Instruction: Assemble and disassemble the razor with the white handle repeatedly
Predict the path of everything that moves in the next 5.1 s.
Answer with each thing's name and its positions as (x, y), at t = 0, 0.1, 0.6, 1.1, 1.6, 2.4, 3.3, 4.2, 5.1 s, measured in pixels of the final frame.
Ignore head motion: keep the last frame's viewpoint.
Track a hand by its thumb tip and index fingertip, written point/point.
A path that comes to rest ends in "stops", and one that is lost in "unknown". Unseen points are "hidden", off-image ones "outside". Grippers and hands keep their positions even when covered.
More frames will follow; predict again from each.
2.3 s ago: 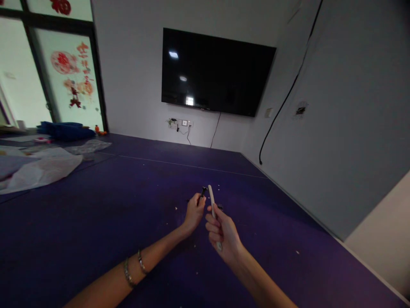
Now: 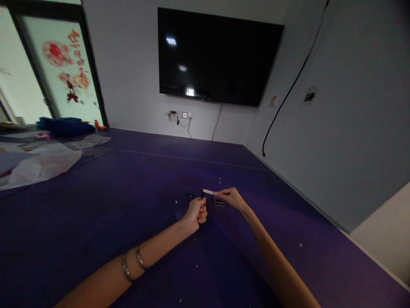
razor with white and black handle: (202, 199) (202, 199) (203, 199) (204, 199) (202, 196) (202, 178) (203, 181) (205, 185) (205, 185)
white toothbrush: (215, 194) (216, 194) (217, 193) (214, 193) (217, 191) (227, 180) (212, 218) stops
black razor cartridge: hidden hidden hidden hidden hidden (219, 201) hidden (218, 200) (218, 193)
left hand: (206, 198)/(204, 203) (206, 198)/(204, 203) (206, 198)/(204, 203) (207, 199)/(204, 203) (209, 196)/(203, 202) (209, 180)/(205, 183) (210, 183)/(206, 186) (211, 187)/(207, 189) (210, 187)/(207, 190)
right hand: (216, 193)/(216, 199) (217, 193)/(217, 199) (217, 192)/(217, 198) (215, 192)/(213, 194) (217, 189)/(216, 193) (227, 183)/(224, 185) (214, 208)/(215, 211) (221, 201)/(219, 200) (223, 195)/(218, 192)

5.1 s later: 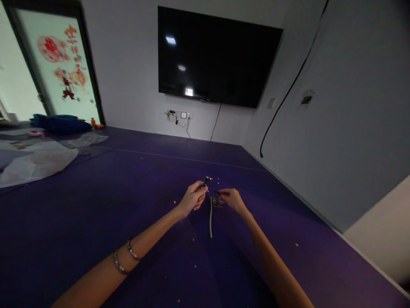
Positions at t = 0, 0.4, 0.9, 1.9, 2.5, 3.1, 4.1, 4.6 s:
razor with white and black handle: (204, 186) (201, 185) (211, 195) (211, 196) (211, 196) (212, 196) (206, 188) (206, 205)
black razor cartridge: (217, 193) (215, 189) (214, 184) (212, 184) (212, 184) (212, 183) (209, 169) (205, 191)
left hand: (209, 188)/(205, 190) (203, 184)/(207, 188) (214, 199)/(213, 197) (215, 200)/(213, 198) (215, 200)/(214, 199) (215, 200)/(214, 198) (207, 181)/(211, 178) (186, 173)/(188, 172)
right hand: (221, 195)/(217, 192) (220, 191)/(214, 188) (220, 185)/(215, 180) (219, 185)/(212, 180) (219, 187)/(212, 181) (220, 186)/(216, 184) (205, 192)/(203, 195) (207, 205)/(210, 213)

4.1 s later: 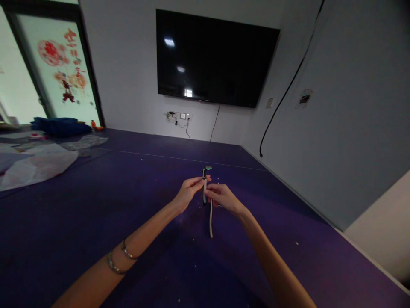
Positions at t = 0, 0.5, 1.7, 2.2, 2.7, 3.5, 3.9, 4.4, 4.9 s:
razor with white and black handle: (204, 187) (204, 205) (205, 212) stops
black razor cartridge: (208, 169) (205, 191) (204, 199) stops
black razor cartridge: (189, 196) (189, 196) (189, 196) (189, 195) (211, 191) (218, 199) stops
left hand: (206, 181)/(210, 178) (186, 174)/(187, 173) (185, 196)/(187, 195) (187, 194)/(188, 198) (208, 193)/(210, 193) (218, 207)/(219, 198) stops
right hand: (204, 191)/(202, 195) (206, 205)/(209, 213) (217, 201)/(223, 209) (225, 198)/(226, 204) (222, 192)/(220, 191) (224, 197)/(223, 197) (223, 199)/(219, 200) stops

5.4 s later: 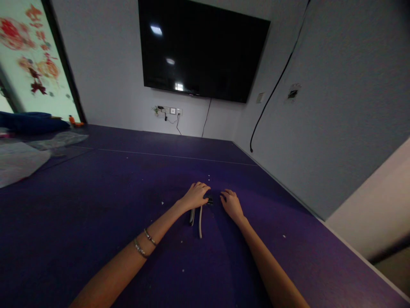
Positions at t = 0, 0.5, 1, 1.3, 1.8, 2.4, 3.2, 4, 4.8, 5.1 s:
razor with white and black handle: (192, 216) (192, 216) (192, 216) (191, 211) (199, 206) (238, 209) (257, 210) (259, 213) stops
white toothbrush: (201, 219) (201, 219) (201, 219) (201, 219) (201, 219) (201, 219) (202, 218) (225, 220) (278, 219) (272, 219)
black razor cartridge: (193, 198) (193, 198) (193, 198) (194, 197) (202, 187) (232, 190) (251, 201) stops
left hand: (207, 198)/(211, 190) (201, 207)/(199, 207) (197, 216)/(194, 216) (195, 216)/(192, 217) (202, 212)/(198, 213) (211, 222)/(204, 223) (202, 218)/(198, 221) (218, 220)/(214, 219) (206, 202)/(205, 191) (206, 201)/(206, 188)
right hand: (222, 196)/(220, 193) (223, 197)/(221, 194) (223, 197)/(220, 194) (223, 197)/(220, 193) (209, 198)/(208, 195) (233, 203)/(232, 203) (257, 209)/(255, 211) (214, 202)/(215, 199) (266, 207)/(265, 208) (262, 208)/(262, 211)

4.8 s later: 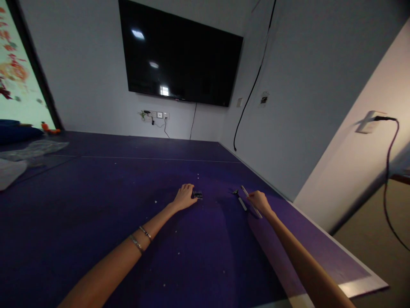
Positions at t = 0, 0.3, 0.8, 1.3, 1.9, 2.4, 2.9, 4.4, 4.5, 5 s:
clear razor cartridge case: (198, 195) (198, 194) (197, 194) (209, 199) (241, 193) (248, 198) (254, 202) stops
left hand: (196, 198)/(195, 189) (197, 198)/(195, 186) (196, 199)/(197, 188) (207, 206)/(209, 191) (195, 203)/(194, 195) (194, 207)/(194, 200) (193, 204)/(194, 199) (150, 200)/(152, 195) stops
right hand: (248, 198)/(247, 199) (245, 199)/(245, 201) (246, 192)/(244, 194) (214, 211)/(209, 194) (244, 201)/(238, 191) unknown

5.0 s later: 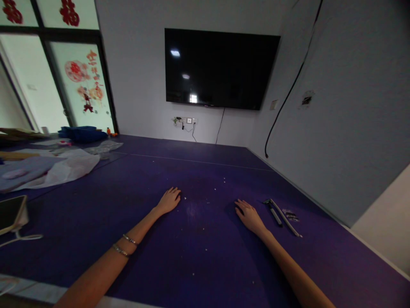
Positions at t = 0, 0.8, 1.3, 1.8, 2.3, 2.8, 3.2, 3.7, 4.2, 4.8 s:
razor with white and black handle: (275, 214) (275, 214) (274, 211) (254, 199) (233, 196) (222, 201) (211, 200) (211, 198) (211, 196) (210, 194)
white toothbrush: (285, 218) (285, 218) (285, 218) (285, 218) (285, 218) (285, 218) (285, 218) (281, 209) (282, 210) (235, 198)
black razor cartridge: (268, 202) (268, 202) (267, 201) (246, 189) (225, 189) hidden hidden hidden (208, 190) (208, 189)
left hand: (180, 196)/(181, 192) (180, 193)/(182, 190) (203, 202)/(206, 201) (228, 198)/(229, 200) (232, 192)/(230, 203) (220, 196)/(219, 202) (210, 196)/(209, 198) (214, 197)/(209, 197) (212, 202)/(208, 203) (212, 200)/(207, 203)
right hand: (237, 209)/(234, 203) (271, 209)/(266, 204) (277, 216)/(275, 218) (255, 205)/(253, 208) (234, 206)/(231, 202) (237, 206)/(237, 206) (282, 215)/(280, 216) (286, 220)/(285, 214) (286, 220)/(284, 220) (235, 203)/(233, 208)

